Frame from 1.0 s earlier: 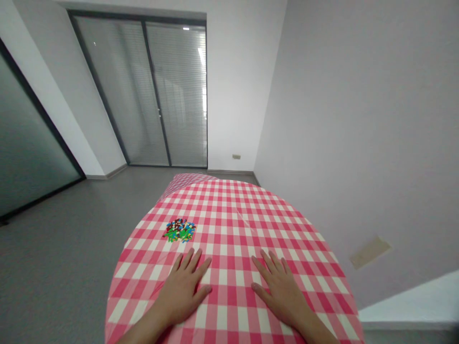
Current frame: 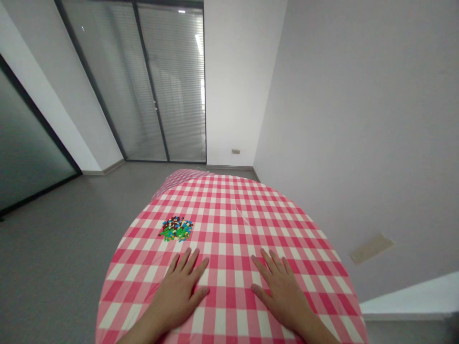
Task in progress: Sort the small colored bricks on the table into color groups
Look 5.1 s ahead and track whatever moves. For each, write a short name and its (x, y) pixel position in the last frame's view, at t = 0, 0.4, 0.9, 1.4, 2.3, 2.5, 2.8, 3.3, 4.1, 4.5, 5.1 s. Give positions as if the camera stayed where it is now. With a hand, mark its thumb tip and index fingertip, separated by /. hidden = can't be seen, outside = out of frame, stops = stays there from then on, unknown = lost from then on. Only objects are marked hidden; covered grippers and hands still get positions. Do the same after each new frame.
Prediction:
pile of small colored bricks: (176, 229) (176, 229) (176, 229) (176, 229) (176, 229) (176, 229) (178, 228) (185, 232) (208, 254) (207, 256) (209, 259)

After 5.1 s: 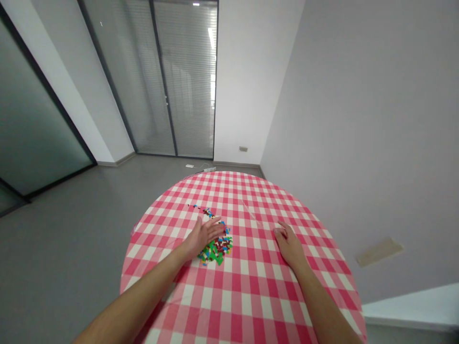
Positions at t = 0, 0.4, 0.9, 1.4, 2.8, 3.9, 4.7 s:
pile of small colored bricks: (217, 248) (227, 269) (226, 270) (227, 270) (234, 265) (236, 269) (236, 269)
left hand: (200, 215)/(222, 218) (224, 226)/(248, 237) (172, 186)/(190, 187) (202, 188)/(217, 194) (174, 225)/(200, 224) (203, 223)/(224, 221) (233, 254)/(237, 250)
right hand: (276, 229)/(278, 222) (276, 229)/(278, 222) (276, 229)/(278, 222) (277, 230)/(278, 222) (265, 221)/(259, 217) (248, 232)/(239, 235) (251, 227)/(246, 232)

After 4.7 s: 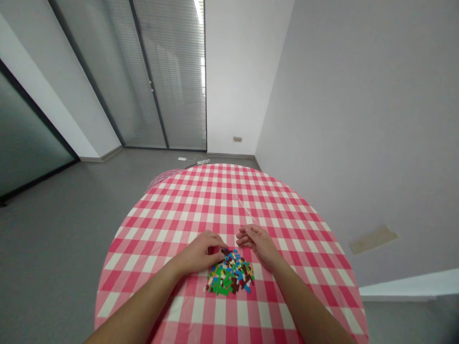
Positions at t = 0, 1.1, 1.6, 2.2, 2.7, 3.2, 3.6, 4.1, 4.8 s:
small dark brown brick: hidden hidden (223, 250) (224, 243) (224, 248) (225, 245) (226, 242) (226, 240) (224, 236)
left hand: (226, 257)/(230, 252) (225, 257)/(224, 256) (221, 254)/(226, 256) (221, 245)/(224, 245) (222, 253)/(224, 251) (221, 247)/(223, 246) (224, 246)/(226, 241) (221, 242)/(224, 237) (220, 238)/(220, 233)
right hand: (245, 227)/(240, 231) (246, 227)/(241, 231) (245, 228)/(241, 232) (243, 230)/(239, 233) (231, 246)/(230, 243) (229, 246)/(225, 246) (230, 244)/(225, 242) (230, 242)/(227, 240) (235, 236)/(233, 232)

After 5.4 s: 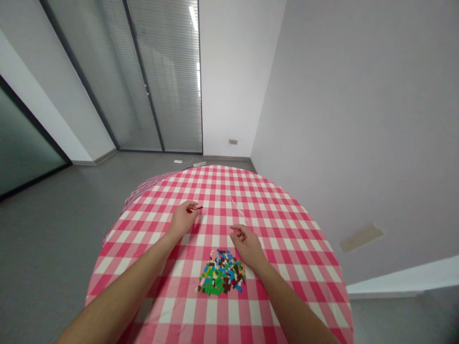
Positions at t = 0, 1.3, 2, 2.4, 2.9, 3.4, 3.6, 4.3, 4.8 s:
left hand: (197, 209)/(198, 205) (201, 207)/(205, 203) (193, 203)/(197, 197) (202, 225)/(209, 220) (205, 233)/(210, 228) (213, 232)/(217, 231) (211, 235)/(214, 236) (211, 235)/(214, 238) (218, 249)/(223, 251)
right hand: (233, 233)/(230, 228) (233, 233)/(230, 228) (233, 234)/(230, 228) (224, 247)/(223, 250) (227, 255)/(221, 254) (228, 246)/(222, 250) (228, 253)/(222, 253) (227, 248)/(225, 253) (226, 254)/(222, 258)

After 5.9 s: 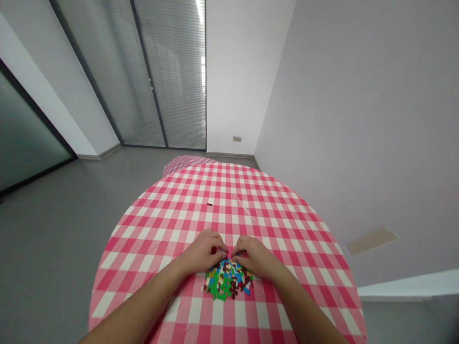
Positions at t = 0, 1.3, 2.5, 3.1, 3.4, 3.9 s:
small dark brown brick: (227, 252) (221, 232) (207, 202) (206, 203) (206, 203) hidden
left hand: (226, 253)/(228, 255) (219, 231)/(221, 233) (205, 203)/(211, 204) stops
right hand: (234, 257)/(231, 260) (235, 238)/(235, 237) stops

